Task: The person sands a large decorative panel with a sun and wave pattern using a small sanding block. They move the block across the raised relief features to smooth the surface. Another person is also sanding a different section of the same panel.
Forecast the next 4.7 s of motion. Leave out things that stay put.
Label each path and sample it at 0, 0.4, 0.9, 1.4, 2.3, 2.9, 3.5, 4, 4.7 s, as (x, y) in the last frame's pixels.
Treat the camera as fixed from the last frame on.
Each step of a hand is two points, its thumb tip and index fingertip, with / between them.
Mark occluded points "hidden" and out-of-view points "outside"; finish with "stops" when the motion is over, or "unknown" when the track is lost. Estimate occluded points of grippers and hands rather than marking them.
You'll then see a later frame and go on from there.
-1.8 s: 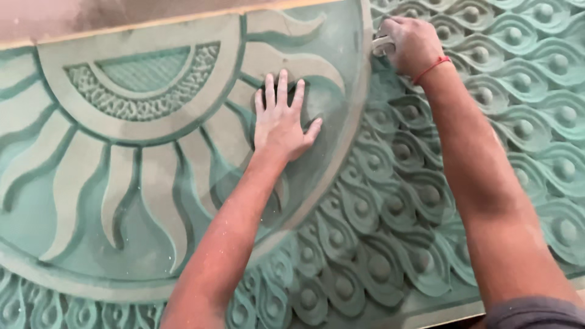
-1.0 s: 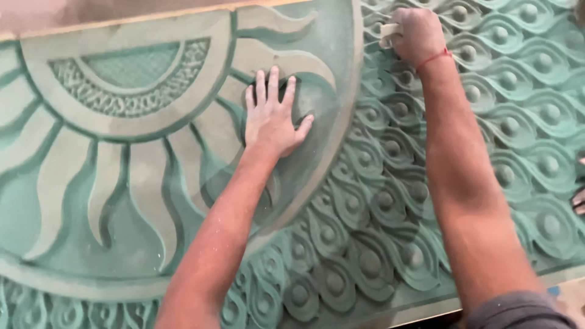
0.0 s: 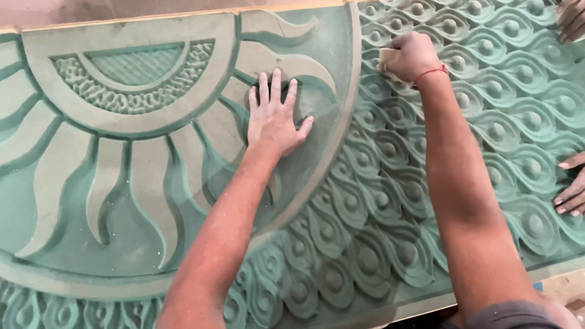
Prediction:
small tan sanding block: (388, 59) (374, 70) (360, 61) (450, 64) (400, 68) (407, 63) (389, 71) (411, 70) (418, 77)
right hand: (383, 64)/(391, 50) (380, 72)/(373, 68) (374, 72)/(369, 71) (445, 60)/(446, 57) (401, 66)/(409, 66) (399, 63)/(401, 60) (397, 68)/(399, 67) (405, 68)/(411, 64) (411, 78)/(421, 70)

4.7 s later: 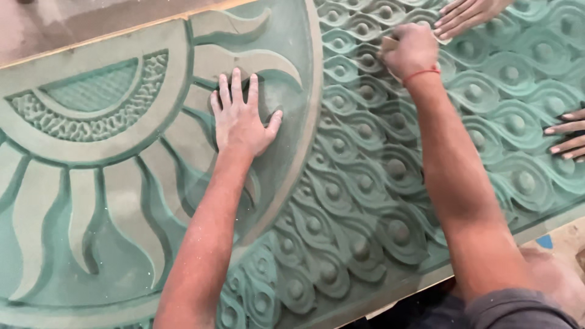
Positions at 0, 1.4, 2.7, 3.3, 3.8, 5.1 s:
small tan sanding block: (388, 48) (399, 60) (366, 68) (376, 69) (375, 65) (355, 51)
right hand: (381, 50)/(390, 40) (386, 57)/(403, 48) (379, 71)/(372, 69) (383, 70)/(382, 71) (377, 67)/(371, 68) (365, 56)/(360, 56)

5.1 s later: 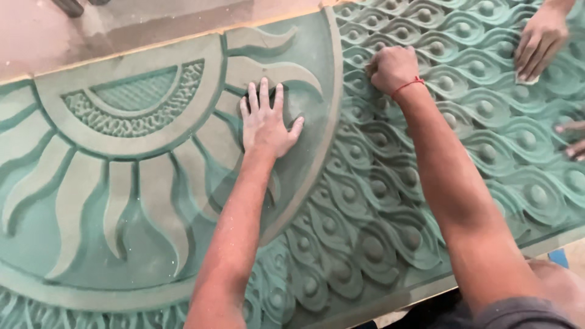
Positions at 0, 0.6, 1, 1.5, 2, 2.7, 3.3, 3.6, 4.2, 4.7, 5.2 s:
small tan sanding block: (371, 69) (386, 72) (386, 70) (383, 71) (402, 79) (408, 76) (409, 79) (407, 78) (399, 71) (396, 70) (370, 68)
right hand: (380, 75)/(376, 74) (385, 72)/(383, 70) (386, 72)/(384, 71) (390, 75)/(385, 74) (397, 83)/(394, 81) (406, 85)/(401, 84) (405, 87)/(402, 84) (411, 79)/(406, 78) (404, 71)/(404, 63) (398, 68)/(395, 63) (381, 64)/(373, 62)

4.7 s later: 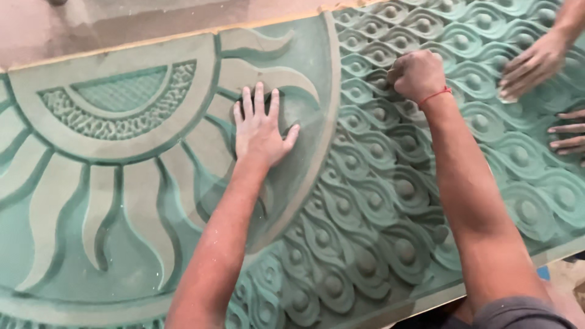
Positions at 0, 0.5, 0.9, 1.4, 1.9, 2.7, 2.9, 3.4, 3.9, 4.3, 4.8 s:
small tan sanding block: (392, 77) (366, 74) (370, 74) (382, 68) (391, 68) (379, 62) (376, 75) (377, 88) (366, 89) (391, 86) (377, 73)
right hand: (394, 75)/(391, 70) (378, 71)/(370, 68) (376, 74)/(376, 71) (382, 72)/(382, 66) (387, 68)/(389, 65) (379, 62)/(382, 59) (377, 68)/(382, 68) (384, 86)/(375, 83) (375, 83)/(371, 82) (392, 75)/(386, 70) (374, 74)/(387, 71)

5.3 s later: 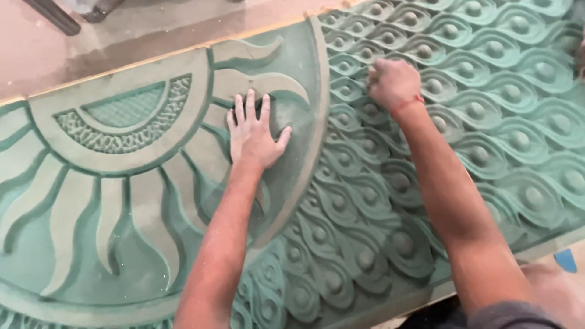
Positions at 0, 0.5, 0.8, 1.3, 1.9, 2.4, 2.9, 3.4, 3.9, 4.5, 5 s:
small tan sanding block: (373, 77) (381, 73) (380, 74) (374, 68) (399, 73) (393, 59) (392, 66) (389, 61) (386, 65) (372, 76) (379, 67)
right hand: (368, 76)/(376, 74) (379, 76)/(384, 76) (375, 72)/(385, 73) (373, 71)/(382, 67) (389, 70)/(391, 69) (394, 68)/(393, 66) (392, 67)/(394, 63) (391, 62)/(393, 59) (383, 67)/(381, 62) (381, 74)/(374, 75) (381, 73)/(375, 70)

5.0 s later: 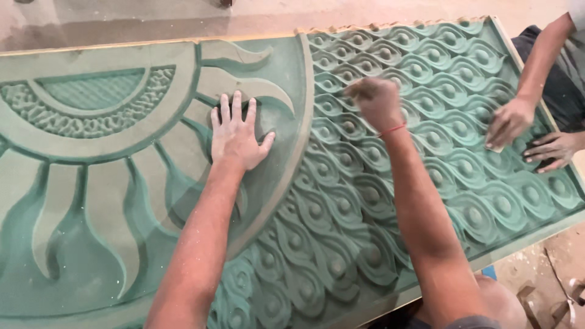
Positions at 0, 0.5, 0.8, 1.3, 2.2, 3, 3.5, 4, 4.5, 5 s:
small tan sanding block: (354, 92) (355, 98) (353, 99) (350, 100) hidden (373, 80) (373, 88) (363, 95) (366, 84) (366, 85)
left hand: (272, 136)/(251, 98) (270, 136)/(249, 99) (269, 136)/(248, 99) (267, 137)/(246, 100) (268, 126)/(242, 86) (272, 131)/(251, 94) stops
right hand: (354, 98)/(350, 94) (355, 100)/(353, 98) (353, 100)/(350, 102) (350, 103)/(352, 100) (282, 80)/(278, 77) (362, 79)/(369, 78) (357, 86)/(366, 85) (355, 87)/(366, 87) (366, 86)/(367, 84) (363, 93)/(355, 90)

